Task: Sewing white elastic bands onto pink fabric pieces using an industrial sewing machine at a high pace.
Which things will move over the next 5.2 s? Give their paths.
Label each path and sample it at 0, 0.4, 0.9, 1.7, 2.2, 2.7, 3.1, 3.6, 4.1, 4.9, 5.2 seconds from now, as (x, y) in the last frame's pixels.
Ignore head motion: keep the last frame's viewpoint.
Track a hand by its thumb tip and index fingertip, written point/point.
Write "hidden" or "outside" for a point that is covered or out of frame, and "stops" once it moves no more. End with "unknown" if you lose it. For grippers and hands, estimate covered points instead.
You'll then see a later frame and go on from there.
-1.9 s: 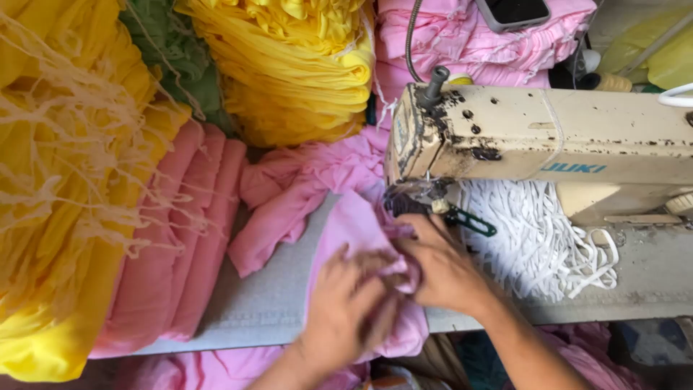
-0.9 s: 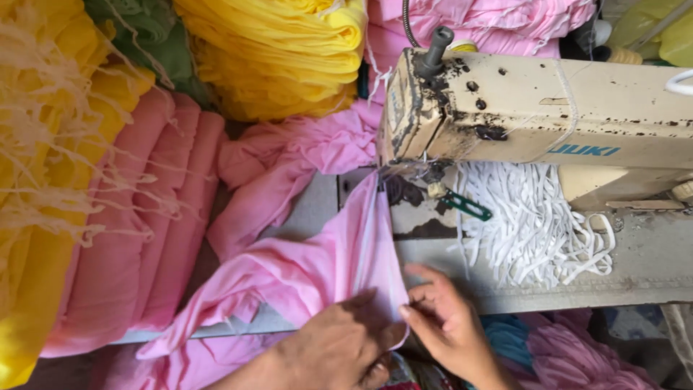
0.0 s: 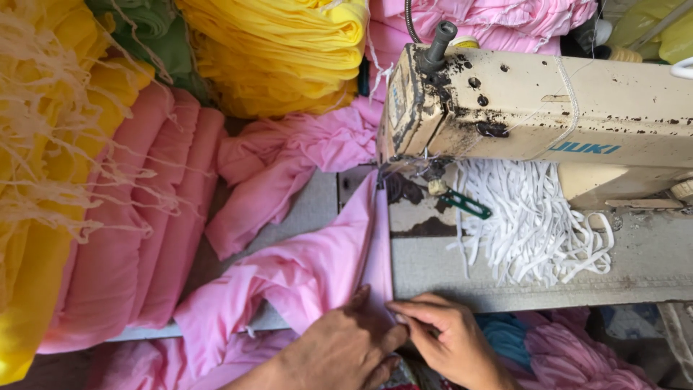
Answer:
pink fabric piece: (309, 271) (299, 261) (285, 223) (293, 239) (305, 253) (300, 233) (292, 201) (302, 199) (291, 229) (297, 243) (298, 234)
white elastic band: (366, 249) (367, 305) (368, 242) (370, 286) (362, 254) (374, 297) (375, 240) hidden hidden (384, 315) (378, 292)
left hand: (398, 366)/(406, 331) (366, 274)/(396, 249) (362, 215)/(376, 206) (387, 221)/(380, 209) (383, 358)/(400, 329) (374, 270)/(395, 246) (370, 219)/(384, 206) (364, 276)/(364, 268) (358, 246)/(385, 221) (399, 293)/(347, 305) (366, 264)/(390, 243)
right hand: (403, 318)/(386, 304) (392, 332)/(382, 330) (392, 254)/(381, 256) (365, 334)/(371, 326) (403, 318)/(394, 284) (393, 309)/(383, 305) (393, 245)/(383, 243) (384, 243)/(378, 229) (390, 330)/(397, 341) (395, 323)/(384, 316) (398, 301)/(388, 299)

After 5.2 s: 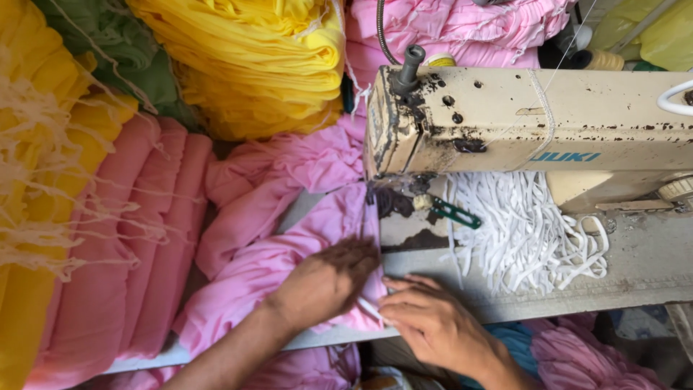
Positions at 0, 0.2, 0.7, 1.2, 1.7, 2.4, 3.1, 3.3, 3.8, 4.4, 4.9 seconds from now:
pink fabric piece: (287, 255) (280, 237) (292, 247) (289, 272) (283, 267) (282, 256) (282, 252) (282, 251) (276, 204) (284, 258) (287, 247)
white elastic band: (369, 309) (366, 276) (367, 283) (367, 291) (368, 299) hidden hidden hidden hidden hidden hidden
left hand: (357, 281)/(380, 258) (364, 251)/(376, 233) (344, 327)/(343, 325) (364, 270)/(375, 255) (369, 254)/(376, 230) (360, 256)/(397, 236) (365, 260)/(377, 237) (363, 259)/(379, 239) (337, 236)/(359, 226) (359, 277)/(384, 254) (362, 260)/(384, 239)
right hand: (389, 317)/(380, 316) (386, 286)/(376, 283) (393, 276)/(387, 250) (384, 358)/(375, 358) (386, 322)/(377, 320) (387, 309)/(377, 304) (381, 317)/(371, 312) (383, 309)/(374, 303) (370, 242)/(361, 237) (386, 338)/(381, 329) (391, 312)/(383, 310)

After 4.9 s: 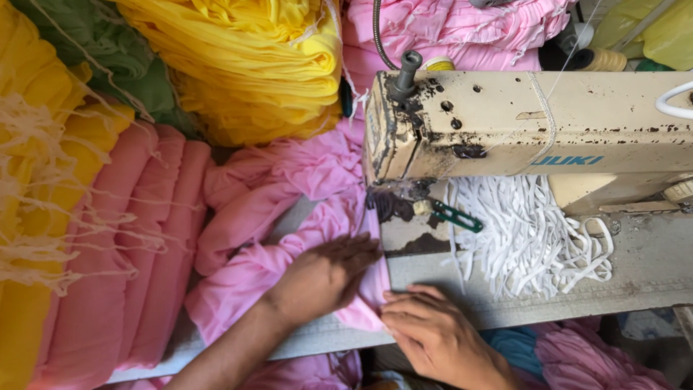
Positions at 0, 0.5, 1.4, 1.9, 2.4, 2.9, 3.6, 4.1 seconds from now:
pink fabric piece: (284, 258) (275, 196) (273, 209) stops
pink fabric piece: hidden hidden outside outside outside (375, 279) (381, 286) (378, 266)
white elastic band: hidden hidden hidden hidden hidden hidden (511, 208) (397, 319)
left hand: (360, 271)/(382, 249) (347, 210)/(358, 205) outside/(298, 382) outside outside (352, 207)/(352, 196) (352, 221)/(354, 208) (363, 358)/(387, 326)
right hand: (389, 324)/(381, 322) (343, 265)/(333, 241) outside/(322, 365) outside/(347, 367) (454, 370)/(465, 377) (389, 199)/(403, 198) (510, 209)/(513, 200) (420, 308)/(402, 299)

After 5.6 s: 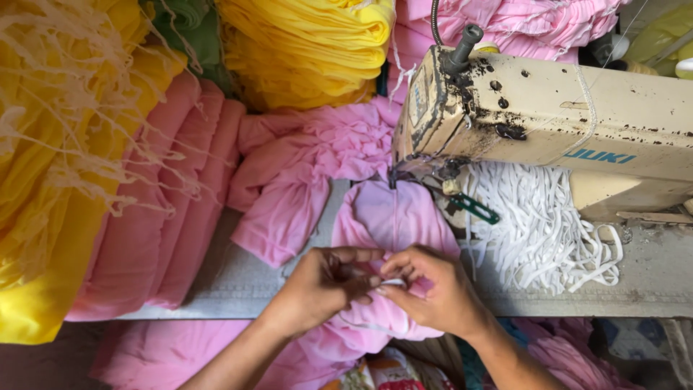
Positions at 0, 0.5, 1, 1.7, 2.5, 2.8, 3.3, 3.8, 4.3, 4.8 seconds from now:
pink fabric piece: (390, 244) (388, 270) (391, 275) (390, 268) (402, 274) (399, 279) (369, 269) (362, 263) (362, 266) (358, 274)
white elastic band: (390, 283) (390, 253) (390, 264) (387, 236) hidden hidden (390, 227) (380, 222) (382, 225) (386, 221)
green thread snips: (473, 207) (473, 207) (473, 207) (473, 207) (473, 207) (473, 207) (466, 213) (422, 193) (463, 200) (428, 222)
left hand: (369, 289)/(387, 257) (395, 194)/(401, 188) (389, 211)/(383, 202) (373, 202)/(384, 196) (416, 215)/(408, 173) (423, 222)/(405, 172) (391, 217)/(399, 199) (389, 211)/(399, 207) (402, 215)/(401, 204) (381, 221)/(382, 210)
right hand: (380, 293)/(384, 272) (411, 194)/(406, 192) (400, 211)/(403, 205) (415, 208)/(400, 205) (562, 203)/(572, 203) (613, 232)/(608, 222) (454, 212)/(454, 200) (426, 203)/(442, 202) (450, 211)/(460, 194) (419, 237)/(420, 217)

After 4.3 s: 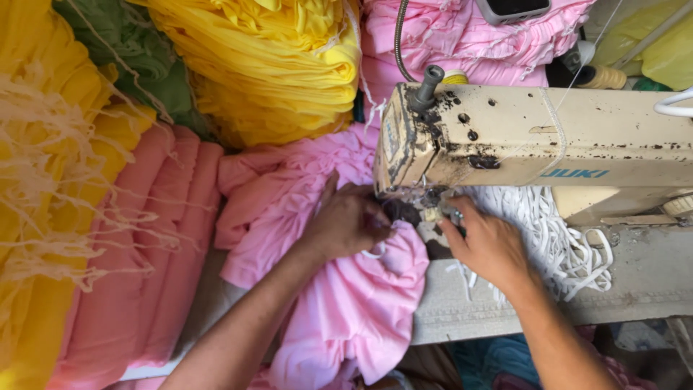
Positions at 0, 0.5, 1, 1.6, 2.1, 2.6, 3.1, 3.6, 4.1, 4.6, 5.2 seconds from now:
pink fabric piece: (357, 292) (354, 304) (358, 301) (352, 299) (352, 273) (338, 285) (298, 280) (306, 298) (299, 282) (289, 273) (291, 265)
white elastic band: (374, 249) (376, 247) (372, 248) (367, 249) (364, 245) (364, 245) (363, 260) (362, 273) (364, 319) (361, 266) (374, 273)
green thread snips: (452, 217) (420, 246) (447, 230) (404, 245) (459, 221) (468, 228) stops
left hand: (392, 237)/(391, 226) (371, 247)/(371, 236) (389, 226)/(395, 206) (360, 247)/(366, 239) outside/(399, 345) (279, 325)/(300, 316) (387, 302)/(355, 308) outside/(406, 351) (352, 284)/(386, 266) (353, 234)/(370, 219) (389, 331)/(379, 319)
right hand: (440, 229)/(449, 210) (411, 259)/(411, 238) (437, 239)/(442, 225) (397, 256)/(403, 234) (440, 226)/(457, 195) (394, 302)/(396, 308) (402, 340)/(401, 354) (401, 344)/(383, 334) (388, 354)/(378, 352) (386, 276)/(377, 275) (374, 327)/(381, 317)

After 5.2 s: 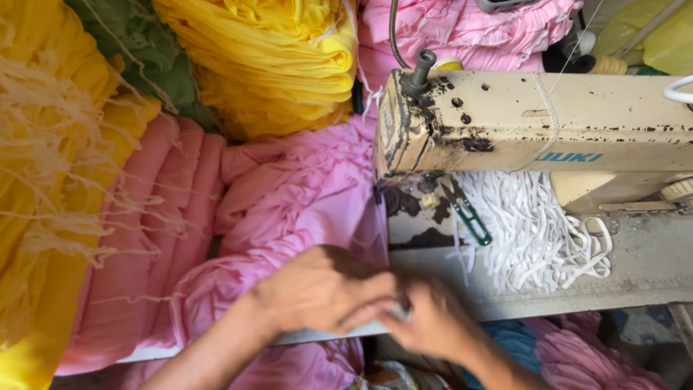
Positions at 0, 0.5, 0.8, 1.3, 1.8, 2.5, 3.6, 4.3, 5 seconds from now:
pink fabric piece: (298, 244) (297, 268) (329, 278) (306, 265) (294, 241) (310, 233) (306, 253) (292, 225) (304, 263)
white elastic band: (378, 258) (388, 263) (394, 267) (386, 267) (377, 267) hidden (379, 306) (375, 238) (377, 316)
left hand: (393, 305)/(383, 296) (375, 290)/(378, 286) (392, 369)/(411, 321) (411, 304)/(358, 313) (377, 241)/(385, 224) (396, 317)/(401, 292) (365, 267)/(382, 249) (359, 233)/(363, 225) (363, 271)/(393, 245)
right hand: (379, 309)/(385, 300) (414, 307)/(413, 326) (407, 305)/(407, 266) (397, 322)/(392, 318) (398, 276)/(389, 273) (373, 314)/(393, 284) (400, 323)/(393, 321) (392, 235)/(383, 232) (398, 345)/(392, 346)

